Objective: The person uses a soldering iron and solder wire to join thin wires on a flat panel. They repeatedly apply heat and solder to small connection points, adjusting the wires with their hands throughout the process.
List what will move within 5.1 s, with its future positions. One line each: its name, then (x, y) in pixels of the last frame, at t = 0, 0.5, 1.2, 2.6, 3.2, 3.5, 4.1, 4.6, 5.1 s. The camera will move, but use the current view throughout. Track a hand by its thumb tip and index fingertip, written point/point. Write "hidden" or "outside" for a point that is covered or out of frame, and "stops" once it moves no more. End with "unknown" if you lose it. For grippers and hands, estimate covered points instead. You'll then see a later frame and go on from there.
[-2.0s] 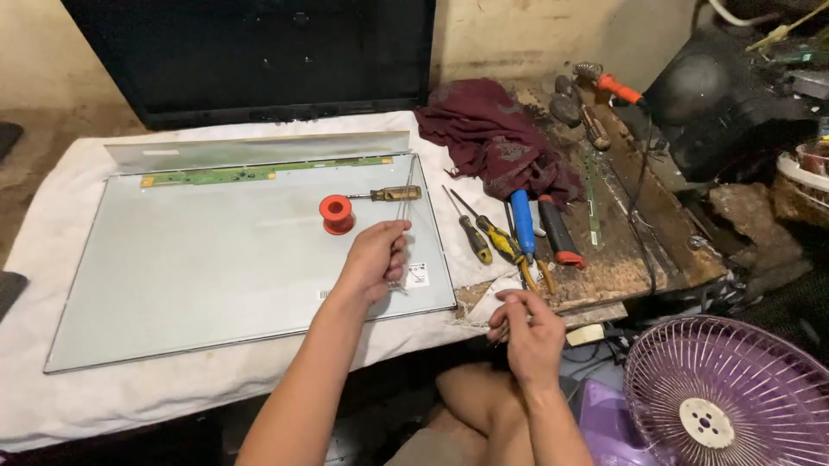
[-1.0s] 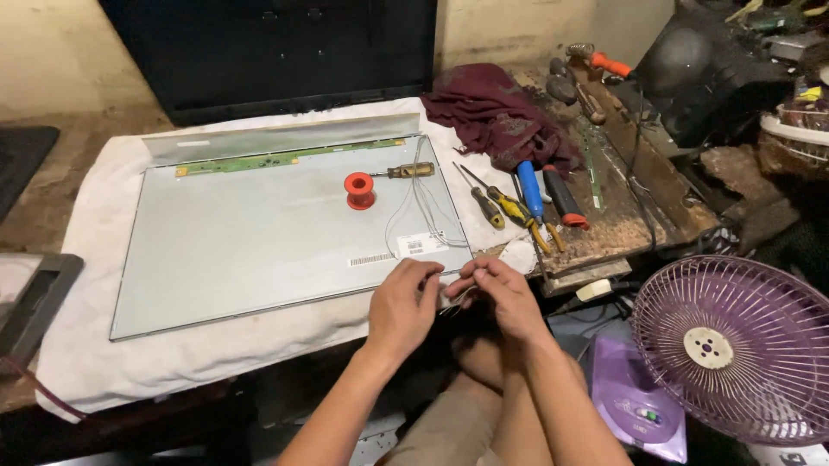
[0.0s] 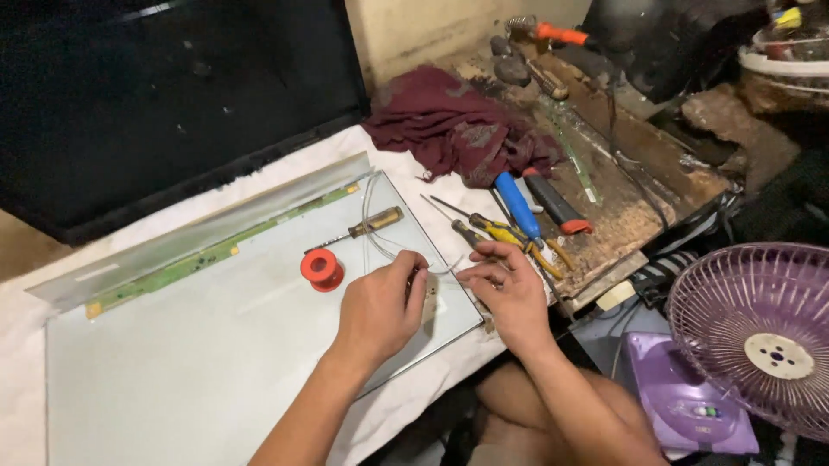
bunch of thin grey wires: (389, 243) (397, 246) (400, 242) (405, 248) (412, 250) stops
left hand: (422, 274)/(423, 271) (421, 263)/(424, 262) (422, 262)/(429, 258) (444, 285)/(447, 282) (449, 286)/(452, 284) (446, 282)/(448, 282) (453, 284)/(448, 274) (457, 283)/(455, 284) (460, 288)/(458, 286)
right hand: (472, 280)/(482, 246) (471, 287)/(483, 244) (488, 284)/(489, 262) (490, 287)/(484, 268) (490, 287)/(482, 270) (490, 280)/(480, 265) (487, 280)/(475, 268) (465, 285)/(463, 278) (462, 288)/(463, 284)

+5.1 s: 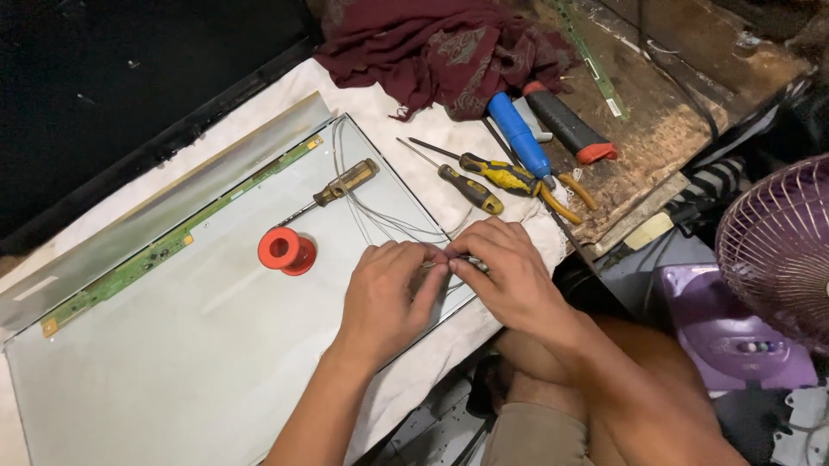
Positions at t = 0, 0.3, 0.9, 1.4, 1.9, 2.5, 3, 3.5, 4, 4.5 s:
orange-handled soldering iron: hidden hidden hidden hidden outside outside outside (630, 180) (623, 312) (601, 310)
bunch of thin grey wires: (383, 220) (379, 222) (378, 220) (375, 222) (372, 222) (371, 229) (370, 230) (377, 228) (385, 220) (386, 220)
left hand: (445, 266)/(443, 263) (434, 268)/(433, 267) (410, 269)/(413, 253) (415, 267)/(416, 261) (394, 267)/(396, 266) (398, 269)/(398, 265) (388, 286)/(390, 285) (393, 275)/(390, 273) (417, 272)/(419, 270) (423, 262)/(430, 252)
right hand: (450, 262)/(451, 257) (449, 264)/(448, 260) (456, 267)/(450, 228) (427, 263)/(436, 254) (503, 203)/(502, 195) outside outside/(789, 10) (690, 232)/(662, 169) (721, 337)/(676, 317) (691, 339)/(646, 320)

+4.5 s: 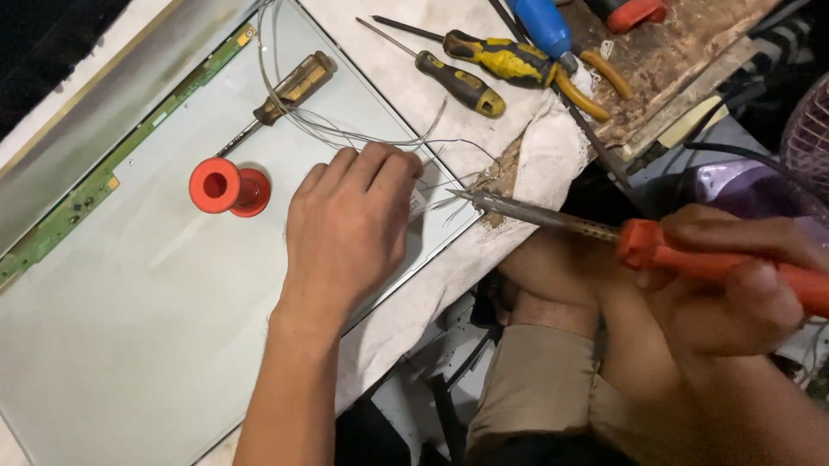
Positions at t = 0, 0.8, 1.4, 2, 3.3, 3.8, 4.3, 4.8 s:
orange-handled soldering iron: (648, 246) (634, 246) (637, 253) (727, 293) (755, 344) (775, 322) (794, 326) (740, 317)
bunch of thin grey wires: (343, 136) (344, 130) (350, 132) (333, 109) (432, 152) (382, 118) (363, 132) (364, 134)
left hand: (400, 188)/(407, 175) (390, 185)/(412, 167) (402, 184)/(405, 176) (408, 184)/(400, 184) (405, 207)/(398, 198) (424, 198)/(426, 166) (425, 190)/(417, 184) (414, 187)/(412, 197)
right hand: (757, 268)/(688, 241) (649, 276)/(615, 237) (644, 265)/(610, 242) (682, 278)/(642, 242) (748, 304)/(697, 280) (731, 296)/(683, 266) (746, 296)/(690, 268) (670, 302)/(642, 262)

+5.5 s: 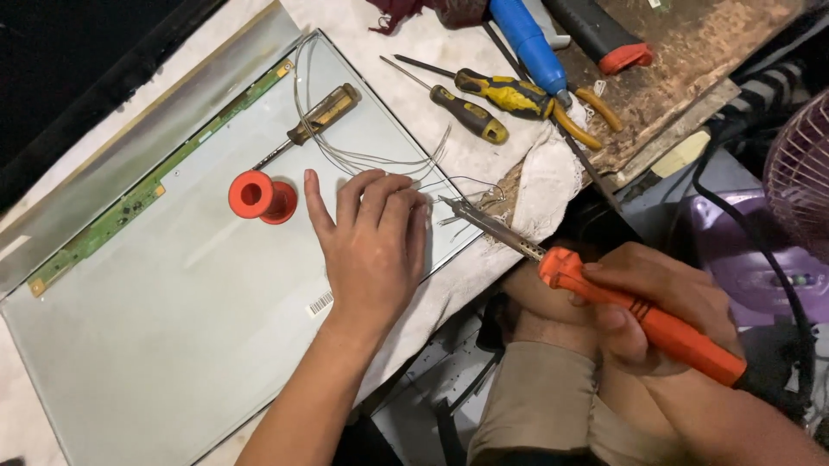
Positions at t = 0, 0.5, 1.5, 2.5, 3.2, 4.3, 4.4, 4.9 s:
orange-handled soldering iron: (576, 278) (576, 281) (578, 280) (575, 281) (576, 280) (581, 279) (581, 279) (639, 289)
left hand: (420, 200)/(415, 203) (416, 199)/(412, 202) (416, 200)/(410, 206) (418, 208)/(414, 209) (419, 206)/(414, 209) (417, 204)/(412, 207) (417, 206)/(412, 209) (407, 233)/(403, 237)
right hand: (611, 299)/(592, 268) (610, 294)/(594, 272) (608, 305)/(589, 272) (602, 300)/(585, 270) (604, 299)/(586, 271) (609, 302)/(593, 269) (610, 300)/(592, 269) (724, 314)/(666, 281)

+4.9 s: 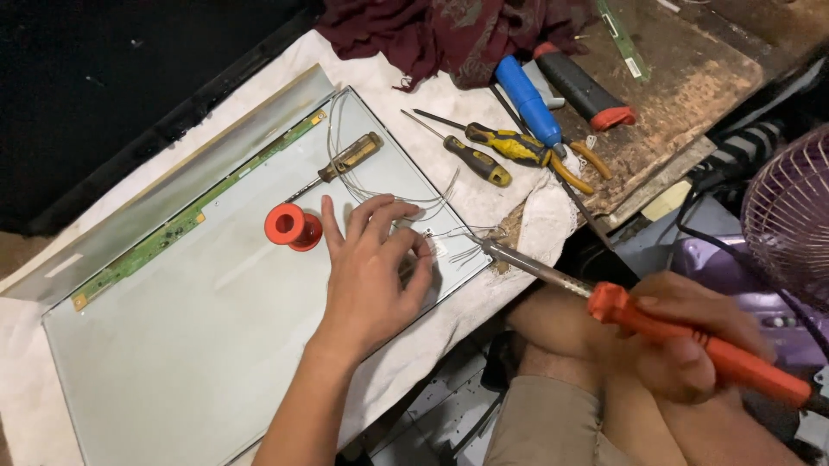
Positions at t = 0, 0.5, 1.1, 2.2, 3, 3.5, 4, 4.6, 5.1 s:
orange-handled soldering iron: (624, 312) (654, 293) (543, 254) (588, 308) (580, 302) (575, 301) (572, 303) stops
red solder wire spool: (293, 227) (289, 227) (467, 290) (421, 238) (447, 275) (427, 254) stops
left hand: (422, 258)/(418, 261) (311, 246)/(268, 191) (491, 303)/(470, 276) (419, 256)/(414, 226) (433, 296)/(437, 261) (423, 274)/(417, 243) stops
right hand: (695, 333)/(648, 306) (712, 332)/(706, 286) (509, 309)/(529, 282) (613, 325)/(592, 299) (596, 326)/(583, 297) (590, 320)/(574, 297) (586, 324)/(572, 298) (586, 320)/(570, 298) (583, 316)/(568, 298)

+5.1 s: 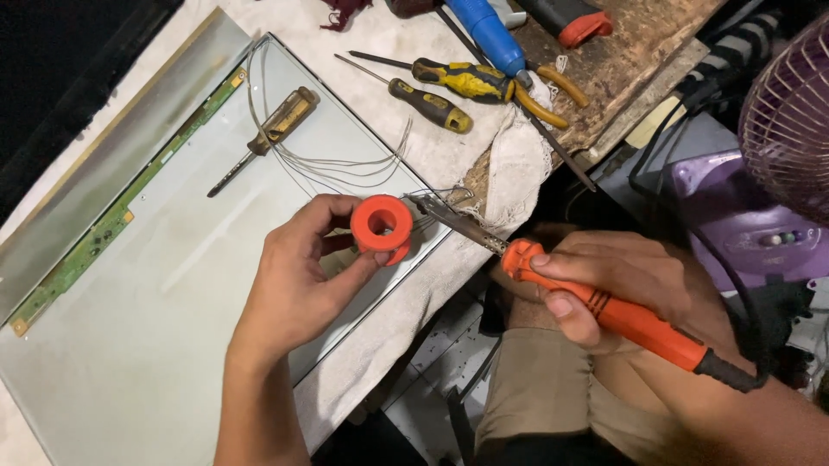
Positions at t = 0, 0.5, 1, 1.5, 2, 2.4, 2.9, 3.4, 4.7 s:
orange-handled soldering iron: (541, 269) (540, 270) (542, 271) (568, 282) (631, 287) (656, 276) (655, 257) (603, 292) (549, 276)
red solder wire spool: (382, 228) (383, 228) (386, 228) (248, 206) (221, 248) stops
bunch of thin grey wires: (330, 167) (330, 167) (330, 167) (330, 167) (330, 167) (330, 167) (381, 174) (381, 172) (393, 179)
left hand: (383, 254)/(371, 218) (381, 254)/(374, 218) (385, 254)/(375, 217) (262, 226)/(198, 147) (316, 264)/(345, 234) (324, 248)/(335, 239) (361, 171)/(372, 167) (378, 173)/(378, 173) (367, 163)/(384, 171)
right hand: (561, 283)/(543, 262) (561, 290)/(540, 262) (564, 289)/(544, 262) (598, 309)/(574, 272) (673, 309)/(635, 273) (699, 294)/(664, 257) (696, 272)/(660, 238) (632, 308)/(604, 281) (568, 292)/(556, 264)

